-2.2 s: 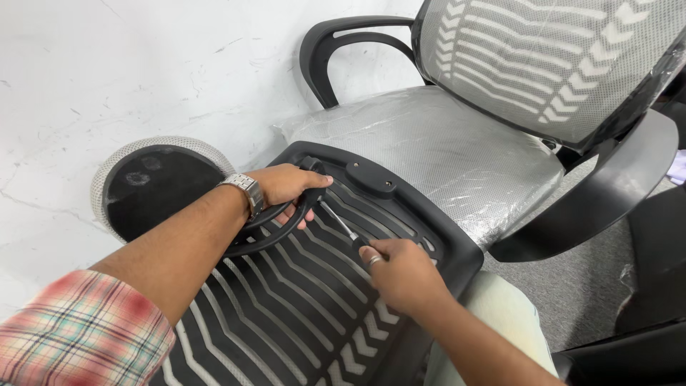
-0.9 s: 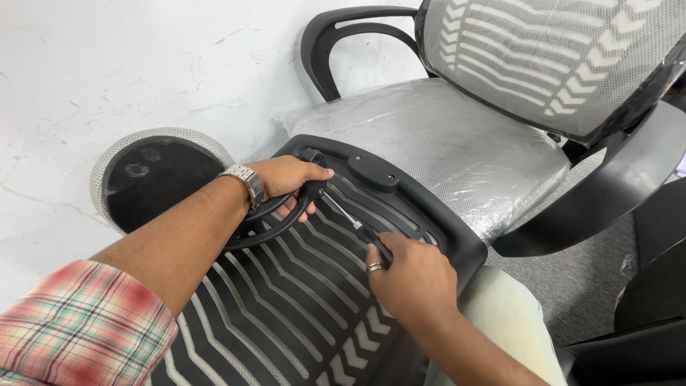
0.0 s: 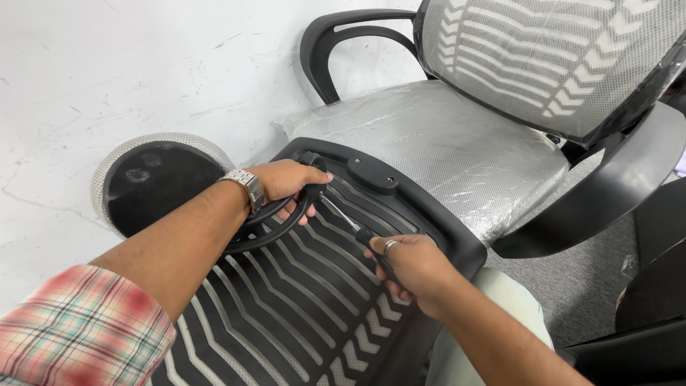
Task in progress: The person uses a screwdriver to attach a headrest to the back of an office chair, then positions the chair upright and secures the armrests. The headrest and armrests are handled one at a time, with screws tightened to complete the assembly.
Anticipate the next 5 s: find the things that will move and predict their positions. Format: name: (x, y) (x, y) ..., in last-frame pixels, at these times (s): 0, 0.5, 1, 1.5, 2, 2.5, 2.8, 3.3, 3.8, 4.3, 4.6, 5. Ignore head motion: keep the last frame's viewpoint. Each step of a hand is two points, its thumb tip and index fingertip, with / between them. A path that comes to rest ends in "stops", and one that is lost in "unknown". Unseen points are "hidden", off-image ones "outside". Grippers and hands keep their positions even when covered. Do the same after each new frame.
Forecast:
right hand: (375, 239)/(367, 258) (368, 258)/(375, 252) (378, 242)/(361, 254) (372, 250)/(378, 228) (383, 238)/(364, 257) (373, 247)/(383, 233) (379, 239)/(372, 254) (370, 242)/(369, 244) (370, 242)/(375, 238) (374, 230)/(371, 226) (385, 239)/(367, 250) (378, 248)/(382, 225)

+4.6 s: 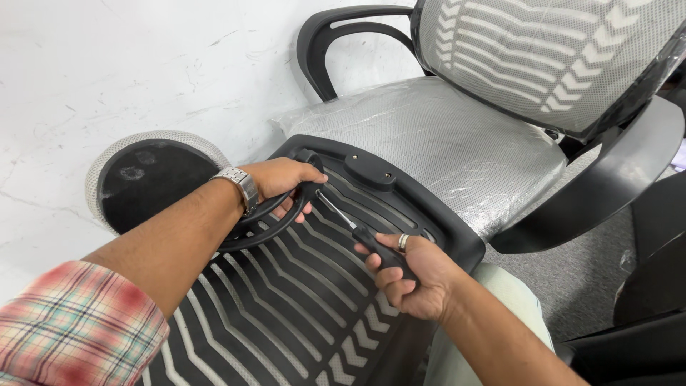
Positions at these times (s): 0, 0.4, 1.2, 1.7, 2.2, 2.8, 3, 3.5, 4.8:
right hand: (382, 238)/(363, 249) (375, 247)/(379, 223) (374, 236)/(380, 225) (382, 237)/(367, 252) (369, 242)/(385, 246) (383, 241)/(359, 254) (383, 243)/(366, 258) (376, 248)/(381, 231) (371, 248)/(367, 252)

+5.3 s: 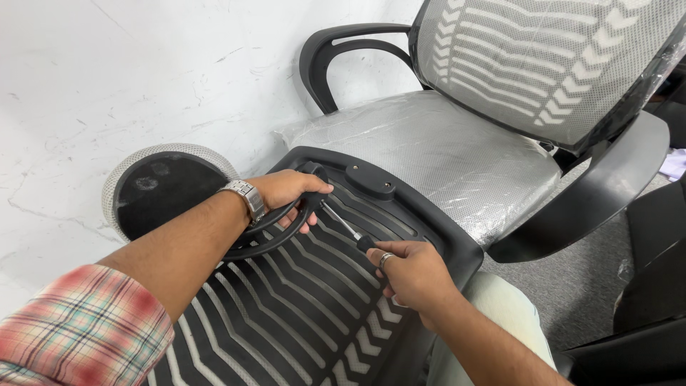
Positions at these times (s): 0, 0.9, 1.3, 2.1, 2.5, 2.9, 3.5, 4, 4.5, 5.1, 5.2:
grey mesh headrest with black bracket: (190, 198) (187, 197) (186, 191) (186, 185) (186, 184) (183, 187) (187, 187) (184, 189) (187, 211) (239, 201) (240, 197)
black-handled flat screwdriver: (363, 242) (367, 235) (361, 240) (358, 249) (358, 249) (362, 243) (358, 247) (362, 248) (391, 257) (392, 206) (387, 207)
left hand: (328, 187)/(320, 207) (326, 185)/(316, 208) (326, 183)/(317, 204) (327, 182)/(312, 212) (326, 182)/(311, 212) (326, 183)/(313, 210) (327, 184)/(314, 210) (325, 186)/(312, 212) (332, 231)/(325, 232) (361, 277)/(350, 246) (363, 270)/(347, 244)
right hand: (372, 255)/(369, 255) (378, 256)/(382, 236) (379, 250)/(368, 264) (375, 260)/(365, 269) (371, 263)/(363, 267) (372, 269)/(376, 237) (372, 255)/(359, 270) (359, 261)/(373, 240) (400, 271)/(388, 277) (376, 228)/(378, 233) (374, 231)/(381, 238)

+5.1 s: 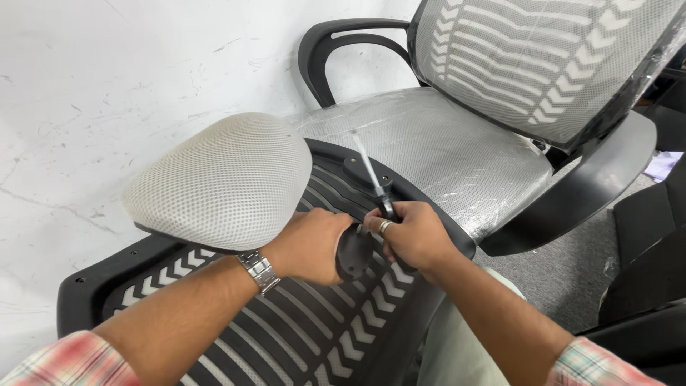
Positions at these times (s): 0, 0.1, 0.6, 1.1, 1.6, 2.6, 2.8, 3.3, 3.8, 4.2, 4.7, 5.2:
grey mesh headrest with black bracket: (230, 191) (231, 187) (246, 184) (245, 167) (253, 168) (280, 120) (274, 119) (271, 230) (292, 256) (286, 262) (284, 262) (275, 257)
black-handled flat screwdriver: (384, 200) (379, 201) (380, 200) (389, 203) (387, 201) (378, 188) (380, 190) (376, 232) (410, 206) (402, 203) (402, 209) (399, 252)
left hand: (351, 270)/(341, 239) (353, 262)/(338, 237) (347, 259)/(352, 227) (356, 258)/(355, 230) (358, 262)/(353, 231) (332, 233)/(331, 229) (326, 230)/(319, 229) (335, 224)/(325, 229) (373, 169)/(343, 184) (374, 171)/(337, 185) (373, 168)/(328, 190) (362, 172)/(336, 188)
right hand: (367, 222)/(369, 227) (365, 225)/(372, 232) (370, 218)/(389, 227) (374, 220)/(380, 219) (377, 221)/(386, 223) (367, 216)/(366, 218) (371, 210)/(370, 208) (362, 226)/(368, 249) (395, 201)/(382, 207) (394, 197)/(381, 208) (393, 198)/(372, 213) (384, 260)/(384, 267)

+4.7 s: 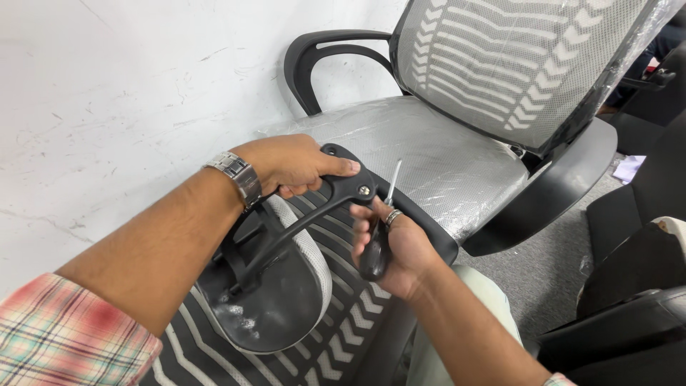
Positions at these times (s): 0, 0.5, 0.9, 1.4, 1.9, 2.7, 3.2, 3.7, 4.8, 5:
grey mesh headrest with black bracket: (270, 263) (260, 257) (276, 274) (259, 245) (227, 216) (205, 221) (220, 226) stops
black-handled flat screwdriver: (386, 209) (384, 251) (402, 216) (378, 210) (385, 211) (379, 222) (391, 242) (344, 342) stops
left hand: (356, 170)/(314, 191) (347, 174)/(321, 190) (365, 201)/(334, 212) (352, 198)/(339, 162) (354, 219)/(352, 181) (333, 221)/(333, 188) (365, 249)/(371, 233) (414, 242)/(421, 233) (601, 359)/(566, 360) (601, 380)/outside
right hand: (377, 199)/(357, 214) (369, 259)/(370, 266) (378, 209)/(371, 227) (359, 200)/(354, 214) (361, 203)/(361, 213) (367, 234)/(365, 222) (367, 252)/(407, 240) (413, 256)/(425, 255) outside outside

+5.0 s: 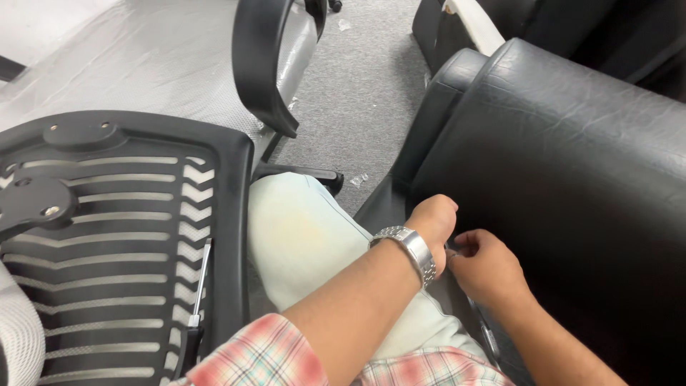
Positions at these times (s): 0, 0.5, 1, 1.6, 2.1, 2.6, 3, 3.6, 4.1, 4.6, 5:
grey mesh headrest with black bracket: (13, 281) (13, 281) (13, 281) (13, 281) outside outside outside outside outside outside outside
screwdriver with thick black handle: hidden (461, 270) (441, 223) (306, 228) (198, 214) (179, 210) (153, 228) (161, 245) (154, 241) (160, 239) (150, 236)
left hand: (454, 204)/(438, 224) (429, 200)/(436, 225) (388, 174)/(425, 175) (231, 159)/(262, 156) (19, 209)/(74, 208) (51, 177)/(64, 179) (54, 185)/(17, 151) (82, 195)/(45, 165) (88, 197)/(43, 169) (94, 200)/(48, 174) (87, 197)/(25, 172)
right hand: (445, 254)/(461, 243) (460, 275)/(462, 260) (431, 217)/(421, 211) (294, 222)/(296, 232) (192, 236)/(195, 209) (168, 238)/(179, 206) (159, 247)/(166, 246) (176, 242)/(172, 261) (165, 234)/(150, 258) (173, 263)/(193, 250) (161, 232)/(152, 230)

